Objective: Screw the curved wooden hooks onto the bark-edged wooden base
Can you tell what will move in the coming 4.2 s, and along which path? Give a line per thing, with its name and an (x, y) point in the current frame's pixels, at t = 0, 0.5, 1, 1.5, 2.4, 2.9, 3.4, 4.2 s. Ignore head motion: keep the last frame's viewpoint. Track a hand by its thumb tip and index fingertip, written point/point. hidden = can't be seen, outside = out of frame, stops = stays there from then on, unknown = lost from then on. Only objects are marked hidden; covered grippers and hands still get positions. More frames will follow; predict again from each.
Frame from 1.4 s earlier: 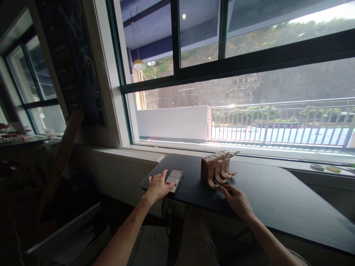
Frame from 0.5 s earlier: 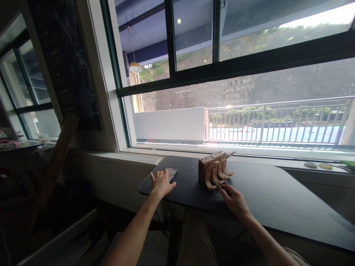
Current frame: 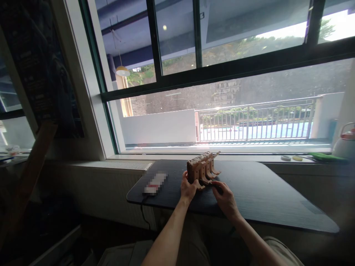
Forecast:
right hand: (214, 187)/(212, 183) (213, 185)/(212, 184) (214, 185)/(213, 184) (214, 185)/(212, 185) (214, 185)/(213, 184) (214, 191)/(212, 186) (214, 191)/(212, 186) (212, 185)/(215, 194)

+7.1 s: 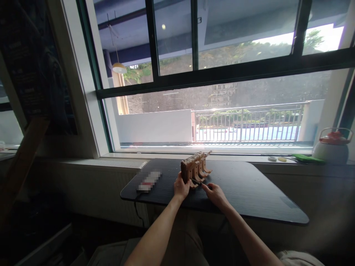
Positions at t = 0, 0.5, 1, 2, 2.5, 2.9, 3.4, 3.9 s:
right hand: (203, 184)/(205, 191) (203, 185)/(204, 189) (203, 185)/(204, 190) (202, 185)/(204, 188) (202, 186)/(204, 189) (203, 185)/(204, 189) (202, 185)/(200, 184) (201, 184)/(200, 186)

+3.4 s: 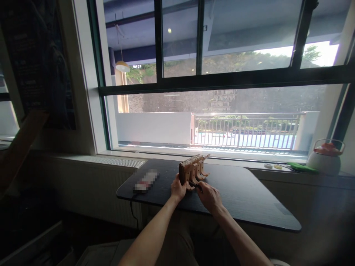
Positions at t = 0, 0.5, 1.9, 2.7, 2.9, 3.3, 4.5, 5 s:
right hand: (198, 187)/(197, 186) (198, 186)/(197, 189) (197, 188)/(197, 193) stops

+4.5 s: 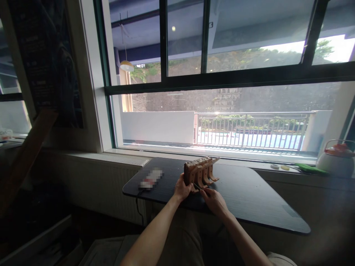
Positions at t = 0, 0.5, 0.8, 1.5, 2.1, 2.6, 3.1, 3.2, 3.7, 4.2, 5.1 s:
right hand: (202, 190)/(200, 194) (202, 190)/(200, 193) (201, 190)/(200, 194) (205, 191)/(200, 186) (203, 189)/(200, 189) (201, 188)/(198, 187) (202, 190)/(198, 189) (202, 190)/(199, 189) (202, 192)/(200, 183) (202, 190)/(200, 187) (203, 191)/(201, 187)

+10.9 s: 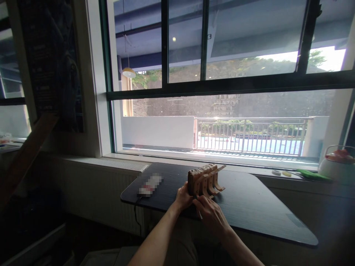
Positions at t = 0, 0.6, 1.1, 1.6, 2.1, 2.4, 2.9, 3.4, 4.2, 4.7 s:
bark-edged wooden rack with curved hooks: (204, 182) (204, 181) (207, 176) (211, 186) (211, 185) (210, 184) (214, 186) (203, 183) (201, 180) (199, 178)
small dark screwdriver: (200, 210) (207, 205) (225, 185) (213, 162) (211, 161) (206, 160) (228, 179) (224, 196) (211, 196) (209, 195)
left hand: (197, 195)/(193, 186) (197, 197)/(193, 187) (199, 172)/(197, 165) (203, 171)/(205, 162) (201, 170)/(205, 161) (201, 171)/(205, 162) (218, 174)/(215, 166) (197, 184)/(192, 176) (194, 191)/(190, 183) (192, 189)/(187, 183)
right hand: (202, 205)/(195, 205) (205, 201)/(200, 198) (217, 185)/(214, 178) (209, 167)/(208, 168) (208, 166)/(208, 167) (206, 166)/(206, 167) (230, 185)/(223, 183) (226, 197)/(221, 194) (211, 198)/(208, 194) (210, 197)/(208, 193)

